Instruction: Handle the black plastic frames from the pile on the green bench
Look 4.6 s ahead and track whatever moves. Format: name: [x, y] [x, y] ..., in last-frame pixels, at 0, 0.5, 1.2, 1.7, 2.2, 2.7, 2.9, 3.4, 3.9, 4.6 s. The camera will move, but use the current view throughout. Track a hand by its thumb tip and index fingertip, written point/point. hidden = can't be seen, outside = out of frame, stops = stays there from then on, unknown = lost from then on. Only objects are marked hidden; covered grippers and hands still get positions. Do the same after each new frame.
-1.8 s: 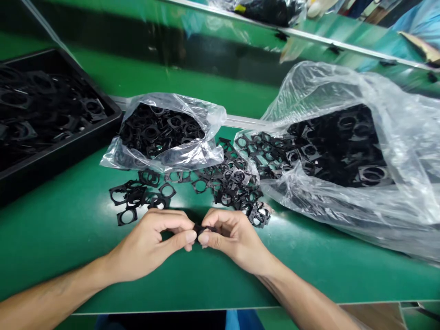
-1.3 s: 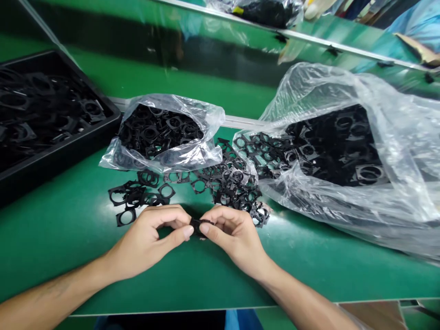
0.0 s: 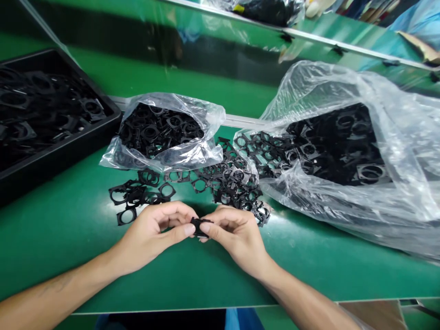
black plastic frame assembly: [199, 227] [201, 218] [196, 226] [194, 228] [197, 220] [200, 223] [197, 217] [199, 222] [83, 147] hidden
black plastic frame: hidden hidden hidden hidden hidden hidden hidden hidden [225, 200] [223, 216]
left hand: [197, 224]/[198, 223] [189, 219]/[184, 220] [186, 221]/[194, 224] [191, 220]/[188, 224] [189, 222]/[192, 218] [185, 220]/[199, 224] [184, 216]/[194, 215] [190, 218]/[198, 215] [86, 157]/[89, 135] unknown
right hand: [197, 227]/[198, 229] [206, 221]/[202, 221] [196, 230]/[195, 232] [196, 233]/[190, 229] [199, 227]/[204, 224] [206, 215]/[207, 212] [200, 229]/[201, 216] [203, 220]/[200, 217] [225, 205]/[218, 195] [227, 207]/[218, 214]

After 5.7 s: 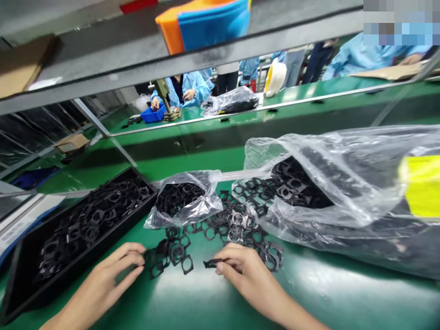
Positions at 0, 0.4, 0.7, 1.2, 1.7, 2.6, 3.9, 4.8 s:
black plastic ring frame: [148, 257] [154, 242] [205, 255] [206, 261] [206, 258] [209, 266] [210, 268] [208, 264]
left hand: [140, 264]/[143, 267] [154, 250]/[158, 237] [203, 256]/[210, 243] [199, 265]/[206, 251] [199, 260]/[206, 250] [201, 269]/[210, 262] [201, 270]/[202, 270] [202, 266]/[205, 268]
right hand: [217, 261]/[212, 268] [212, 263]/[216, 264] [212, 265]/[220, 265] [209, 269]/[216, 266] [205, 256]/[215, 260] [208, 272]/[218, 267] [202, 277]/[211, 269] [212, 267]/[212, 266]

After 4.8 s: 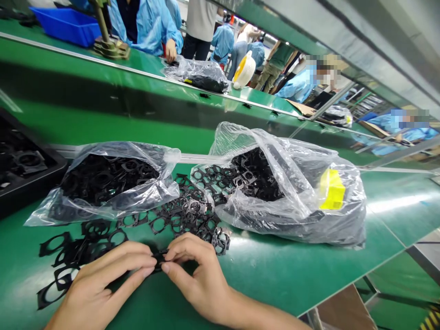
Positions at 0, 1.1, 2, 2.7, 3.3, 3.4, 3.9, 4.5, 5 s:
black plastic frame: [160, 260] [155, 253] [154, 258] [155, 253] [157, 254] [156, 255] [157, 256] [156, 260] [155, 258]
black plastic ring frame: [157, 261] [151, 254] [152, 259] [153, 254] [155, 255] [154, 256] [155, 256] [154, 261] [152, 259]
left hand: [149, 266]/[152, 266] [148, 257]/[145, 256] [142, 249]/[152, 248] [140, 254]/[155, 249] [144, 257]/[152, 257] [143, 258]/[150, 260] [144, 258]/[148, 261] stops
right hand: [163, 265]/[163, 263] [160, 252]/[160, 256] [159, 254]/[164, 258] [162, 248]/[162, 255] [158, 254]/[164, 249] [157, 255]/[164, 246] [157, 259]/[164, 257] [154, 266]/[171, 262] [158, 260]/[160, 253]

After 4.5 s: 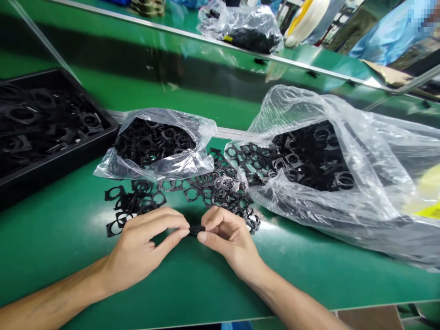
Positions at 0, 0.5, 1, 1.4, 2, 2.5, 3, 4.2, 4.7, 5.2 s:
left hand: [185, 225]/[188, 230] [183, 224]/[187, 230] [179, 225]/[196, 228] [183, 223]/[192, 222] [185, 223]/[190, 226] [185, 223]/[189, 222] [186, 227]/[190, 226] [190, 232]/[184, 247] [188, 230]/[186, 238] [188, 231]/[189, 231]
right hand: [197, 235]/[210, 235] [199, 230]/[201, 225] [204, 220]/[207, 215] [201, 228]/[193, 224] [199, 226]/[200, 226] [201, 228]/[198, 228] [202, 228]/[202, 231] [198, 233]/[201, 243] [194, 231]/[201, 246] [195, 231]/[194, 242]

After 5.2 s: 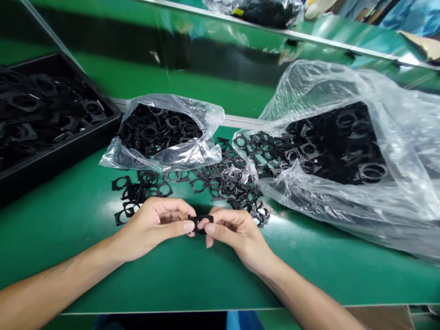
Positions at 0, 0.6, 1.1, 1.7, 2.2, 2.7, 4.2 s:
left hand: [196, 224]/[196, 224] [196, 223]/[196, 222] [198, 220]/[197, 221] [201, 220]/[197, 218] [196, 218]/[197, 214] [195, 222]/[194, 222] [196, 217]/[192, 224]
right hand: [203, 225]/[202, 235] [203, 225]/[207, 243] [205, 221]/[207, 236] [200, 234]/[204, 232] [207, 224]/[205, 223] [209, 221]/[204, 223] [209, 219]/[203, 230]

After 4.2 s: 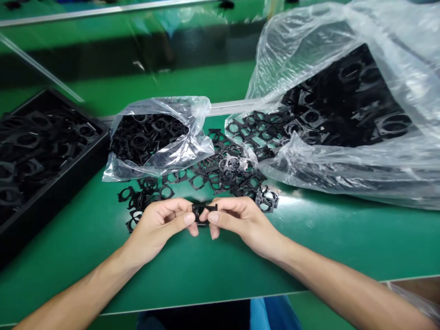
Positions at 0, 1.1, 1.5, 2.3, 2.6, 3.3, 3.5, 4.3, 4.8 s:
black plastic frame: [204, 214] [204, 217] [204, 217] [204, 212] [202, 215] [197, 217] stops
black plastic ring frame: [201, 214] [200, 217] [201, 217] [201, 213] [199, 215] [195, 218] stops
left hand: [195, 213]/[195, 220] [198, 224]/[198, 226] [197, 217]/[199, 217] [193, 211]/[193, 206] [193, 211]/[194, 210] [190, 216]/[190, 214] [188, 218]/[191, 220] [190, 218]/[193, 222] [191, 215]/[195, 218]
right hand: [204, 213]/[203, 225] [201, 212]/[203, 227] [205, 216]/[202, 214] [202, 213]/[206, 213] [204, 216]/[204, 216] [200, 223]/[198, 216] [196, 231]/[197, 233] [198, 232]/[192, 235] [200, 224]/[193, 228]

